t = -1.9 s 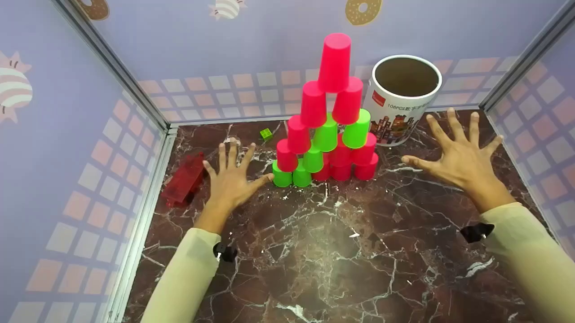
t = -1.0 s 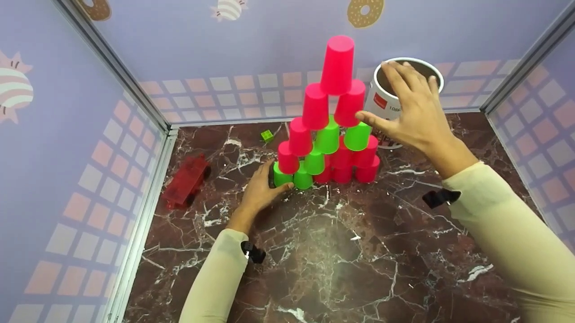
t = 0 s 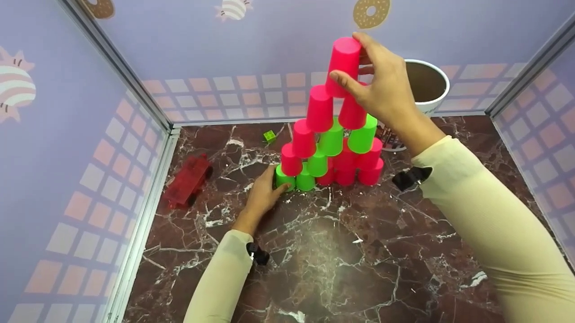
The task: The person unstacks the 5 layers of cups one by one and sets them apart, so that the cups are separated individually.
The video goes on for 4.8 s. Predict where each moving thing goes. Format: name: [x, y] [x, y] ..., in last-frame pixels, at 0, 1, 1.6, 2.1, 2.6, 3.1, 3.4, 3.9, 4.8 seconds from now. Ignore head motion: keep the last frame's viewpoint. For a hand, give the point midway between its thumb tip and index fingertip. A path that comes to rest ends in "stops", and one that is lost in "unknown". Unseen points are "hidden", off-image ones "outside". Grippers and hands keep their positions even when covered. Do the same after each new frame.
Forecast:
pink plastic cup: [343, 66] [432, 72] [433, 136] [416, 162] [412, 168] stops
pink plastic cup: [352, 112] [352, 112] [352, 112] [352, 112] [352, 112] [352, 112] [352, 112] [355, 105] [376, 95]
right hand: [339, 52] [428, 58] [428, 126] [415, 154] [411, 161] [408, 139] [393, 119] [356, 94] [372, 85]

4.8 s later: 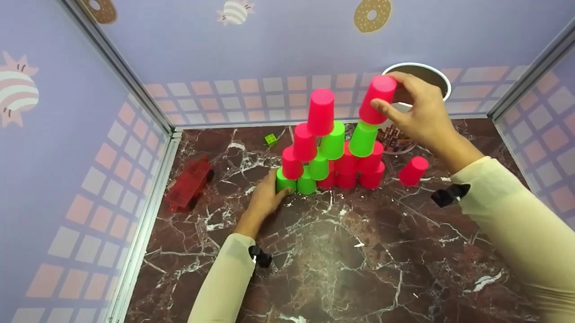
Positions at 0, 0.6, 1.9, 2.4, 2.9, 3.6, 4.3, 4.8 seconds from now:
pink plastic cup: [377, 99] [418, 104] [440, 169] [435, 173] stops
right hand: [373, 89] [414, 96] [437, 160] [434, 164] [433, 150] [380, 104] [319, 101] [322, 99]

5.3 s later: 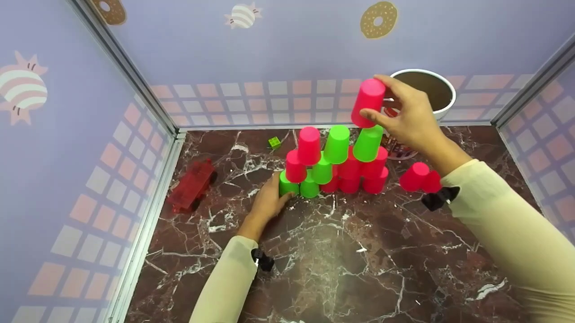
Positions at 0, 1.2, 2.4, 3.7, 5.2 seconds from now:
pink plastic cup: [368, 102] [458, 138] [462, 179] [472, 179] [472, 179]
green plastic cup: [367, 144] [367, 144] [367, 144] [367, 144] [393, 142]
right hand: [364, 93] [453, 129] [458, 172] [408, 127] [389, 131]

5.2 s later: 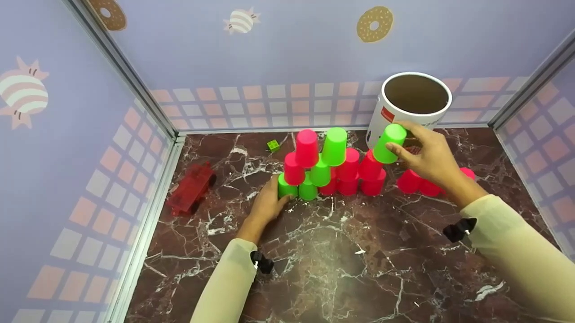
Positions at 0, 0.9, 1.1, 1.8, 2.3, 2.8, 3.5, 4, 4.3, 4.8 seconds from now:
green plastic cup: [389, 144] [421, 174] [419, 182] [415, 199] [416, 198] [411, 199] stops
right hand: [386, 134] [419, 164] [417, 172] [412, 191] [412, 190] [409, 179] [375, 146] [339, 136] [334, 135] [333, 136]

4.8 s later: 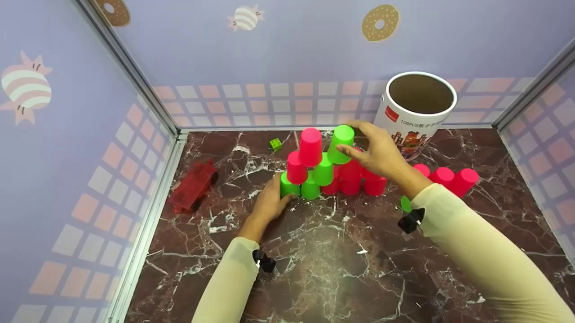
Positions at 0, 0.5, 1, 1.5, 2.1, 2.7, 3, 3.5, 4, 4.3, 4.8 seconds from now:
green plastic cup: [341, 144] [364, 143] [402, 150] [435, 158] [456, 181] [455, 194] [447, 202] stops
right hand: [337, 135] [360, 134] [399, 139] [433, 148] [454, 172] [450, 185] [443, 194] [442, 192] [432, 170] [411, 151] [355, 134]

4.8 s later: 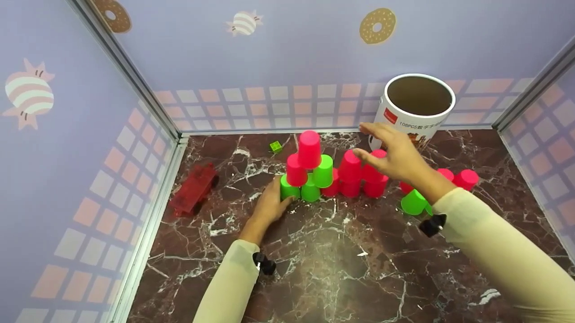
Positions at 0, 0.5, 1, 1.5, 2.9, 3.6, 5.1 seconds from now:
pink plastic cup: [309, 150] [309, 150] [309, 149] [322, 143] [434, 145] [480, 174] [467, 203]
right hand: [353, 136] [315, 137] [304, 139] [317, 135] [431, 137] [478, 165] [465, 195]

